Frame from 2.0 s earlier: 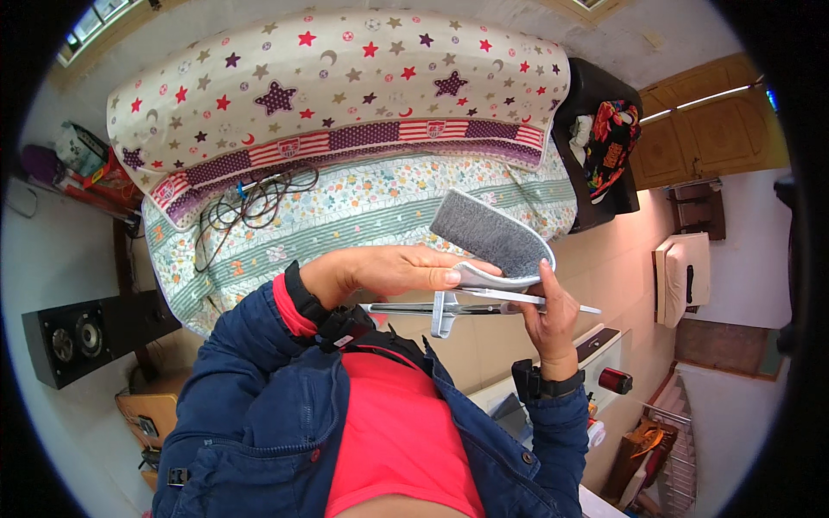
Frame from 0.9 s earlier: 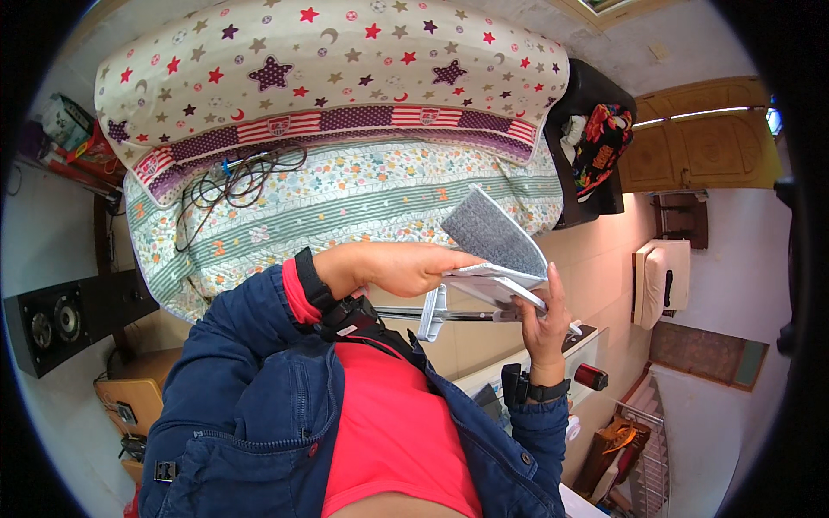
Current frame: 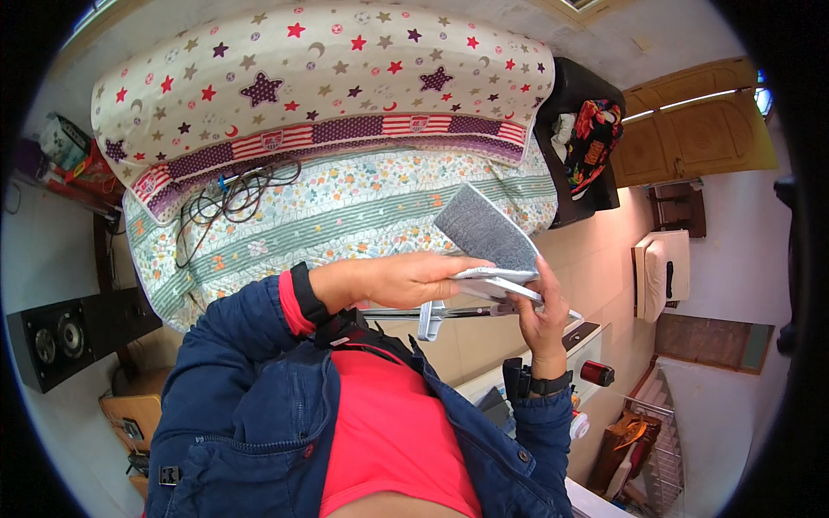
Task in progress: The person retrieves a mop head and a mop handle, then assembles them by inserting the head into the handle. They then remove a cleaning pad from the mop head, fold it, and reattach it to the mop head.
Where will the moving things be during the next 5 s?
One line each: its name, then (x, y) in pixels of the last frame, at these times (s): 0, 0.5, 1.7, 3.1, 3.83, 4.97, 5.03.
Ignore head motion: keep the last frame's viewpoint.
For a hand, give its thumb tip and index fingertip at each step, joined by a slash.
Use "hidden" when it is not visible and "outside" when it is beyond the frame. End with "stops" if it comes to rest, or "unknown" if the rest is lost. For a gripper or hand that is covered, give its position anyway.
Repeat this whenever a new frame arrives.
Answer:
flat mop with white head and metal handle: (505, 300) (506, 299) (500, 293) (498, 292) (494, 288) (470, 268) (468, 264)
gray and white mop pad: (499, 241) (499, 243) (494, 238) (492, 238) (486, 234) (489, 224) (487, 219)
left hand: (460, 289)/(491, 268) (460, 285)/(486, 270) (451, 274)/(475, 260) (440, 279)/(462, 264) (444, 280)/(460, 260) (459, 253)/(454, 224) (461, 244)/(456, 220)
right hand: (511, 291)/(538, 256) (508, 291)/(531, 256) (503, 285)/(522, 247) (503, 286)/(518, 249) (491, 283)/(508, 245) (478, 276)/(482, 254) (476, 274)/(482, 250)

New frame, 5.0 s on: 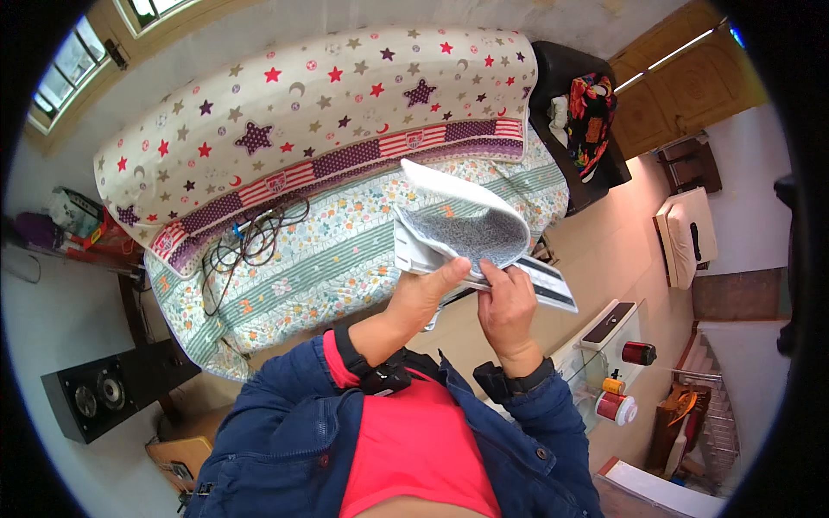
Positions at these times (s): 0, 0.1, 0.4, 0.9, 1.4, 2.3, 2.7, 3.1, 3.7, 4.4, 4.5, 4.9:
flat mop with white head and metal handle: (474, 278) (473, 275) (461, 273) (464, 257) (427, 245) (452, 251) (472, 271) (465, 273) (468, 268) (468, 272) stops
gray and white mop pad: (486, 232) (484, 227) (479, 222) (562, 214) (474, 242) (579, 232) (516, 219) (510, 221) (507, 218) (509, 221) (509, 222) (512, 229)
left hand: (458, 267)/(451, 238) (459, 257)/(453, 234) (440, 254)/(443, 222) (420, 266)/(429, 223) (457, 279)/(472, 229) (435, 217)/(437, 149) (469, 233)/(467, 158) (478, 237)/(463, 158) (486, 224)/(462, 154) (492, 219)/(461, 155) (495, 221)/(463, 153) (502, 224)/(464, 159)
right hand: (487, 284)/(485, 263) (484, 282)/(484, 259) (463, 291)/(483, 261) (553, 260)/(563, 264) (460, 291)/(479, 260) (601, 226)/(596, 202) (521, 220)/(514, 183) (515, 215)/(500, 175) (519, 209)/(492, 159) (520, 211)/(490, 152) stops

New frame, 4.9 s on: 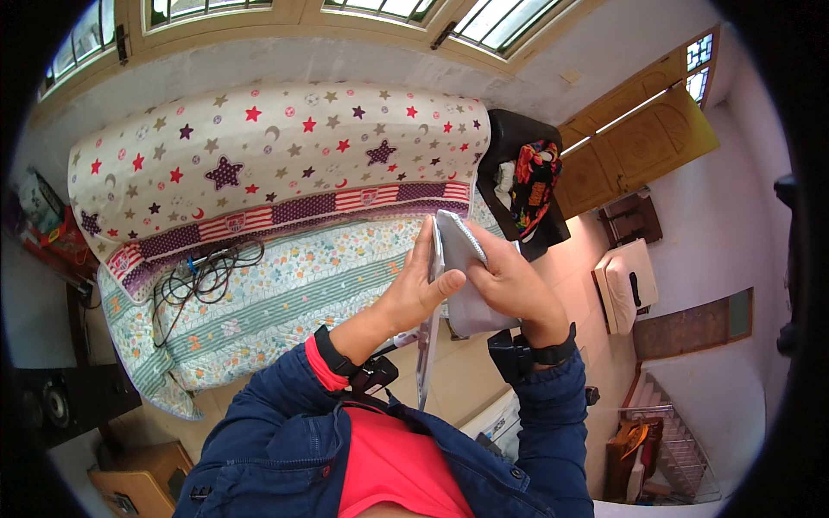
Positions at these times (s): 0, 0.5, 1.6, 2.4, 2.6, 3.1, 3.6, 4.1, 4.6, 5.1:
flat mop with white head and metal handle: (426, 322) (428, 322) (422, 322) (428, 328) (425, 325) (429, 327) (428, 306) (416, 300) (405, 303) (359, 300)
gray and white mop pad: (466, 282) (462, 285) (456, 289) (465, 290) (465, 289) (455, 291) (465, 268) (407, 241) (386, 264) (329, 259)
left hand: (459, 278)/(425, 222) (455, 278)/(429, 214) (445, 280)/(412, 207) (452, 292)/(422, 225) (450, 295)/(423, 225) (450, 295)/(422, 221) (453, 297)/(400, 204) (416, 278)/(415, 257) (420, 322)/(422, 269) (337, 274)/(366, 238)
right hand: (475, 266)/(450, 216) (466, 271)/(446, 229) (461, 275)/(435, 237) (468, 279)/(438, 240) (472, 279)/(443, 249) (455, 286)/(433, 233) (412, 303)/(422, 249) (436, 281)/(456, 252) (371, 313)/(438, 274) (339, 316)/(377, 260)

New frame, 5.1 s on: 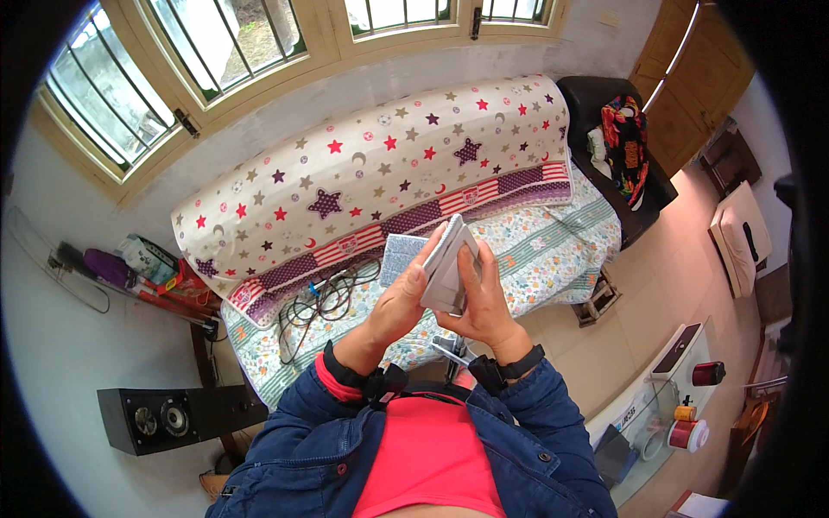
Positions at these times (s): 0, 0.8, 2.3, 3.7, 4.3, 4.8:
flat mop with white head and metal handle: (448, 287) (435, 293) (446, 294) (433, 287) stops
left hand: (414, 263)/(444, 228) (416, 271)/(429, 262) (425, 271)/(428, 258) (410, 267)/(412, 257) stops
right hand: (439, 308)/(460, 247) (429, 310)/(445, 249) (436, 312)/(453, 251) (432, 303)/(444, 254) stops

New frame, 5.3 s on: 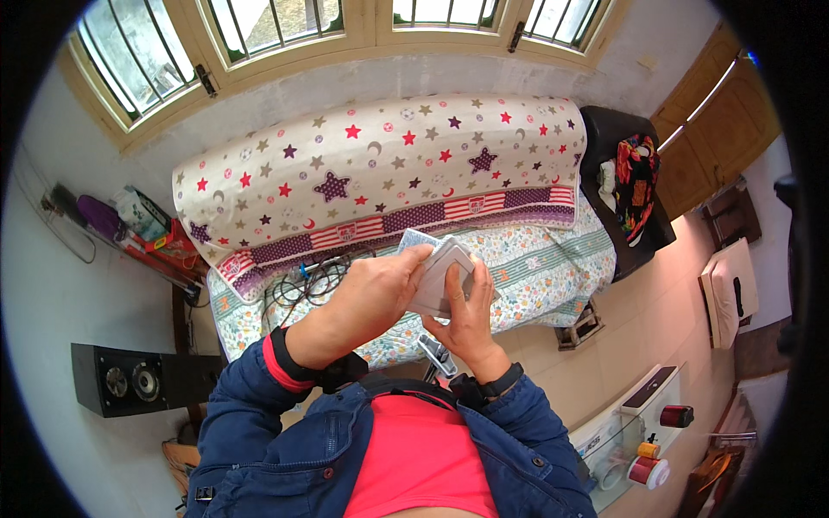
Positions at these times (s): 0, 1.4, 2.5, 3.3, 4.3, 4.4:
flat mop with white head and metal handle: (437, 290) (428, 295) (421, 301) (381, 276) (413, 256) (415, 254)
gray and white mop pad: (425, 245) (459, 266) (408, 271) (401, 296) (445, 296) (447, 297)
left hand: (421, 272)/(430, 251) (429, 281)/(423, 255) (367, 251)/(368, 226) (366, 253)/(384, 239) (420, 262)/(444, 262) (421, 262)/(447, 263)
right hand: (429, 312)/(450, 264) (417, 311)/(437, 265) (445, 321)/(442, 309) (417, 325)/(414, 304) (472, 273)/(473, 257) (475, 270)/(477, 253)

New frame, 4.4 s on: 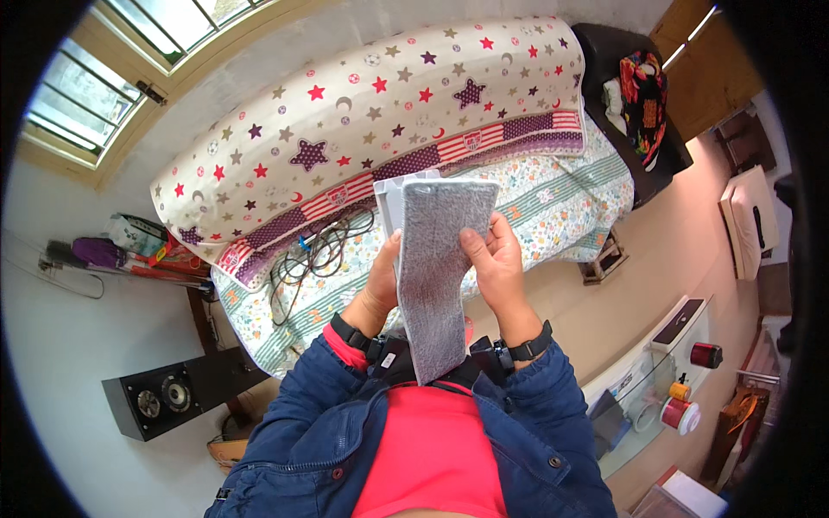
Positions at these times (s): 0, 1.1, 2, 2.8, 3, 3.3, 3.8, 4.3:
flat mop with white head and metal handle: (394, 220) (448, 307) (444, 301) (443, 299) (442, 301) (443, 301) (442, 300) (439, 295)
gray and white mop pad: (435, 269) (467, 267) (461, 246) (452, 252) (452, 255) (456, 259) (456, 252) (463, 257)
left hand: (401, 229)/(435, 223) (457, 252)/(460, 214) (454, 252)/(462, 217) (451, 256)/(455, 221) (444, 257)/(453, 221) (447, 261)/(456, 225) (451, 261)/(457, 223) (446, 264)/(449, 229)
right hand: (464, 232)/(466, 210) (479, 215)/(472, 194) (473, 201)/(469, 179) (458, 207)/(453, 186) (458, 211)/(455, 188) (464, 200)/(466, 170) (460, 199)/(456, 172) (466, 210)/(458, 181)

